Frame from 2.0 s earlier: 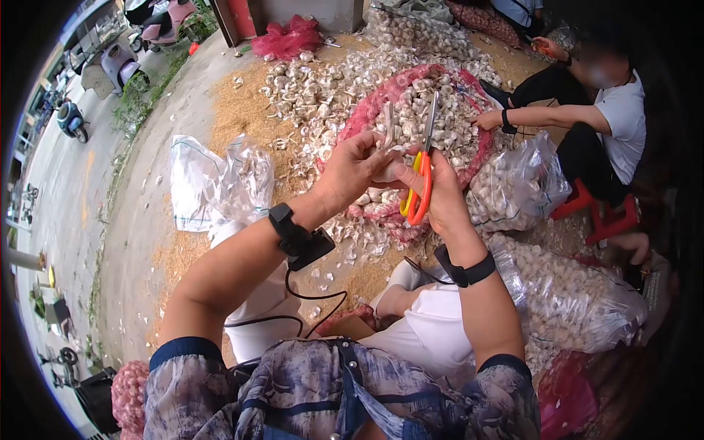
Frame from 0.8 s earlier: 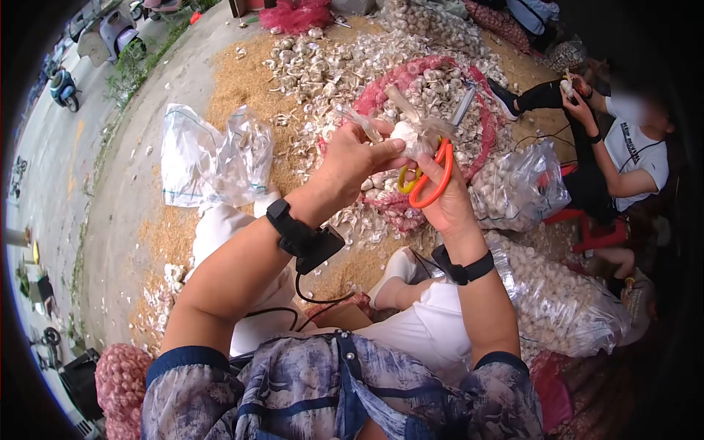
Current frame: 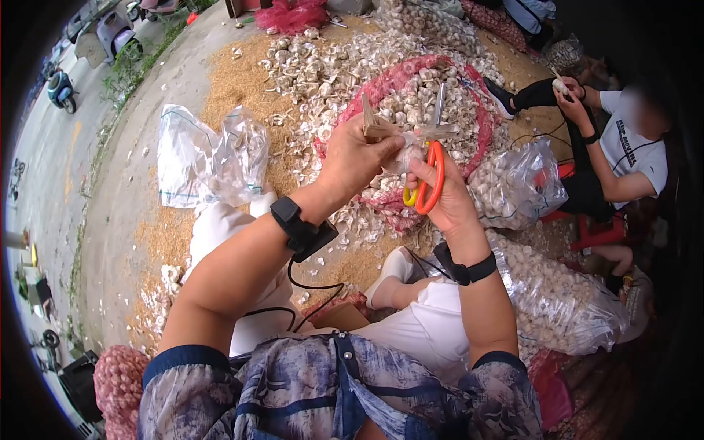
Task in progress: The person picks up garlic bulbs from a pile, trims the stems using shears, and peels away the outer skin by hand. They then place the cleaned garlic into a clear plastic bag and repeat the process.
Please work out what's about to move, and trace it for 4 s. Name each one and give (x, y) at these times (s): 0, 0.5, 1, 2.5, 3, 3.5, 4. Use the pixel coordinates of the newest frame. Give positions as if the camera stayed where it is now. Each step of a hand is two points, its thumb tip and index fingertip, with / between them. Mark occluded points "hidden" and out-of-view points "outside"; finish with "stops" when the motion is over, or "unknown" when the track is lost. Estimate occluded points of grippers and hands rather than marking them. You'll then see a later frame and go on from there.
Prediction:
shears with orange and yellow handles: (431, 152) (428, 163) (434, 156) (433, 184) (439, 172) (433, 168) (440, 156)
white garlic bulb with long stem: (404, 155) (416, 174) (412, 154) (426, 172) (424, 156) (408, 164) (406, 154)
left hand: (401, 135)/(399, 136) (411, 154)/(407, 157) (398, 142)/(405, 145) (403, 139)/(404, 150) (363, 119)/(369, 128) (411, 159)/(416, 144) (396, 149)/(395, 140)
right hand: (416, 159)/(416, 146) (427, 155)/(417, 158) (425, 151)/(413, 149) (443, 145)/(409, 165) (450, 150)/(416, 145) (430, 158)/(409, 162) (419, 158)/(422, 162)

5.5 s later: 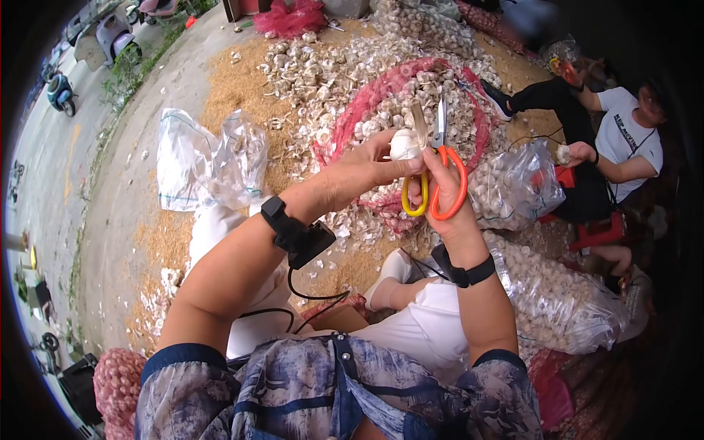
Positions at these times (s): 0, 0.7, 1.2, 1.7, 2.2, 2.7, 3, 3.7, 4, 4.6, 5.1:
shears with orange and yellow handles: (438, 157) (405, 173) (407, 175) (427, 174) (449, 169) (443, 181) (445, 176) (440, 147) (457, 139) (421, 146) (415, 164)
white garlic bulb with long stem: (406, 146) (361, 127) (356, 128) (333, 183) hidden hidden hidden hidden hidden hidden hidden
purple-tinged garlic bulb: hidden hidden hidden hidden hidden hidden (361, 170) (416, 152) (419, 135) (375, 116) (375, 123)
garlic bulb with bent stem: hidden hidden hidden hidden hidden hidden hidden (381, 146) (376, 158) (360, 148) (358, 152)
left hand: (419, 165)/(422, 155) (379, 145)/(362, 122) (375, 140)/(367, 126) (337, 165)/(344, 175) (318, 175)/(316, 168) (354, 196)/(359, 185) (369, 172)/(366, 173) (377, 142)/(393, 147) (382, 139)/(391, 145) (377, 124)/(377, 119) (374, 123)/(379, 117)
right hand: (432, 148)/(414, 151) (389, 188)/(409, 158) (392, 186)/(406, 169) (410, 180)/(414, 169) (433, 170)/(438, 158) (431, 194)/(441, 168) (432, 187)/(443, 165) (431, 143)/(426, 139) (431, 137)/(448, 125) (402, 159)/(416, 135) (394, 171)/(407, 153)

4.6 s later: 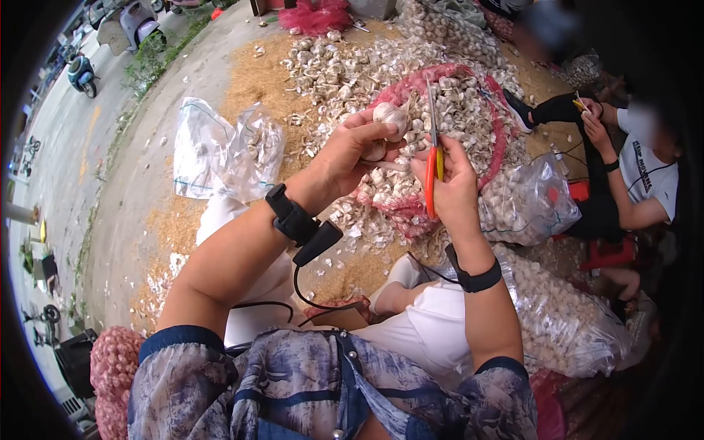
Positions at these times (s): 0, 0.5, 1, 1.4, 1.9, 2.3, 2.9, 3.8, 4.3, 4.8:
shears with orange and yellow handles: (435, 152) (428, 170) (443, 163) (461, 155) (458, 153) (447, 155) (453, 155) (436, 165) (429, 167) (438, 160)
purple-tinged garlic bulb: (389, 119) (390, 125) (399, 136) (419, 149) (420, 148) (415, 155) (426, 161) (428, 173) (418, 172) (423, 158)
left hand: (391, 127)/(392, 121) (389, 126)/(394, 119) (400, 140)/(400, 127) (415, 159)/(413, 139) (398, 154)/(394, 149) (400, 143)/(396, 148) (408, 148)/(410, 129) (418, 166)/(414, 160) (407, 166)/(405, 163) (392, 141)/(390, 148)
right hand: (414, 164)/(431, 140) (405, 175)/(421, 158) (430, 156)/(425, 155) (435, 155)/(449, 141) (427, 156)/(449, 136) (429, 157)/(436, 141) (448, 149)/(433, 140) (446, 144)/(416, 161) (437, 145)/(415, 170) (439, 148)/(417, 151)

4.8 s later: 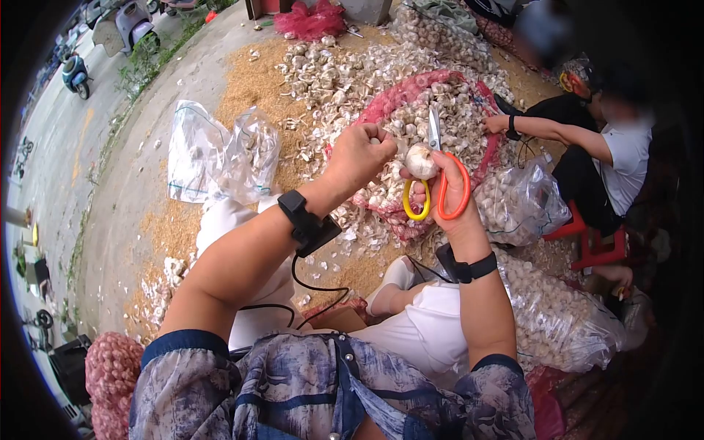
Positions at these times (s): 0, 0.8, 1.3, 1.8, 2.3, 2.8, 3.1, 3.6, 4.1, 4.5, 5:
shears with orange and yellow handles: (437, 163) (434, 161) (436, 163) (447, 163) (437, 162) (436, 164) (446, 162) (445, 162) (449, 160) stops
purple-tinged garlic bulb: (422, 161) (415, 156) (415, 158) (428, 156) (417, 169) (410, 172) (417, 170) (416, 169) (419, 166) (418, 165) (420, 158)
left hand: (392, 144)/(390, 151) (403, 166)/(392, 159) (402, 161)/(400, 162) (400, 160)/(396, 162) (413, 160)/(412, 156) (401, 159)/(402, 160) (405, 165)/(406, 161) (400, 165)/(401, 160) (401, 162)/(397, 162) (385, 152)/(379, 149) (413, 153)/(410, 155)
right hand: (437, 151)/(416, 154) (428, 152)/(417, 149) (432, 154)/(419, 154) (447, 150)/(430, 148) (429, 156)/(419, 158) (425, 158)/(417, 158) (429, 162)/(429, 153) (425, 170)/(428, 150) (428, 168)/(433, 150) (432, 168)/(433, 148) (433, 167)/(436, 144)

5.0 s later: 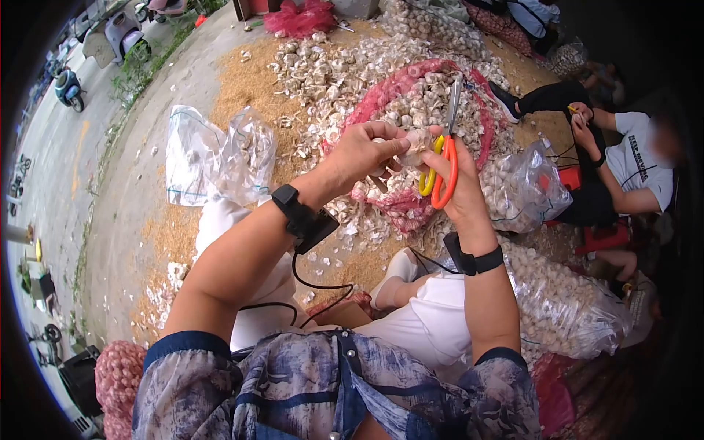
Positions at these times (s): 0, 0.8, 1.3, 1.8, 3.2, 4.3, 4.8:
shears with orange and yellow handles: (445, 146) (438, 150) (415, 153) (439, 142) (430, 156) (440, 148) (446, 147)
purple-tinged garlic bulb: (415, 147) (416, 151) (404, 151) (419, 143) (408, 166) hidden hidden
garlic bulb with bent stem: hidden (379, 143) hidden hidden hidden (391, 136) (398, 137)
left hand: (407, 144)/(404, 145) (398, 149)/(393, 150) (402, 157)/(393, 146) (387, 153)/(384, 152) (415, 186)/(413, 149) (395, 120)/(402, 137) (403, 130)/(407, 132)
right hand: (428, 156)/(430, 133) (422, 149)/(420, 135) (404, 167)/(424, 125) (416, 162)/(430, 113) (416, 152)/(413, 147) (420, 150)/(428, 135) (433, 149)/(426, 139)

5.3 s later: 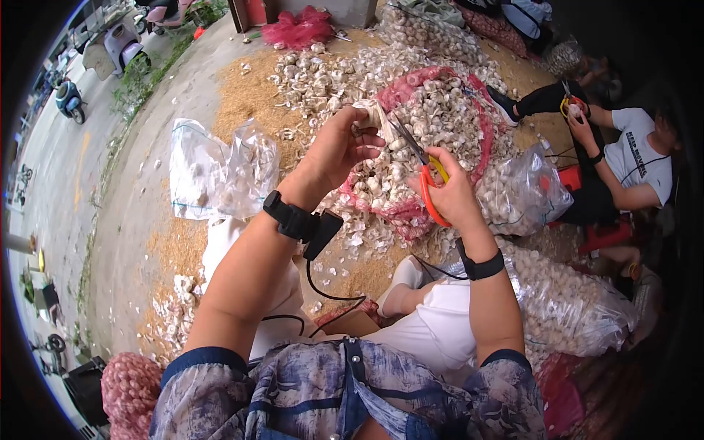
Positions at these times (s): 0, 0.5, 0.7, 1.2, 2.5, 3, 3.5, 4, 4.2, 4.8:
shears with orange and yellow handles: (426, 167) (426, 166) (429, 163) (425, 172) (434, 162) (438, 160) (492, 163) (504, 174) (504, 174) (457, 166)
garlic bulb with bent stem: (366, 114) (369, 126) (366, 122) (375, 127) (400, 159) (392, 147) hidden hidden hidden hidden
small garlic bulb: hidden hidden hidden hidden hidden hidden hidden hidden (392, 174) (419, 168)
left hand: (360, 110)/(369, 119) (367, 119)/(375, 131) (362, 115)/(372, 128) (367, 116)/(383, 132) (404, 178)/(394, 148) (406, 156)/(401, 147) (368, 182)/(381, 168) (399, 182)/(403, 171) (396, 178)/(388, 167) (423, 152)/(423, 184)
right hand: (411, 181)/(426, 154) (410, 180)/(425, 152) (415, 177)/(428, 152) (410, 184)/(419, 156) (425, 155)/(419, 154) (427, 157)/(423, 153) (490, 156)/(484, 153) (500, 173)/(492, 167) (499, 171)/(492, 166) (435, 173)/(446, 152)

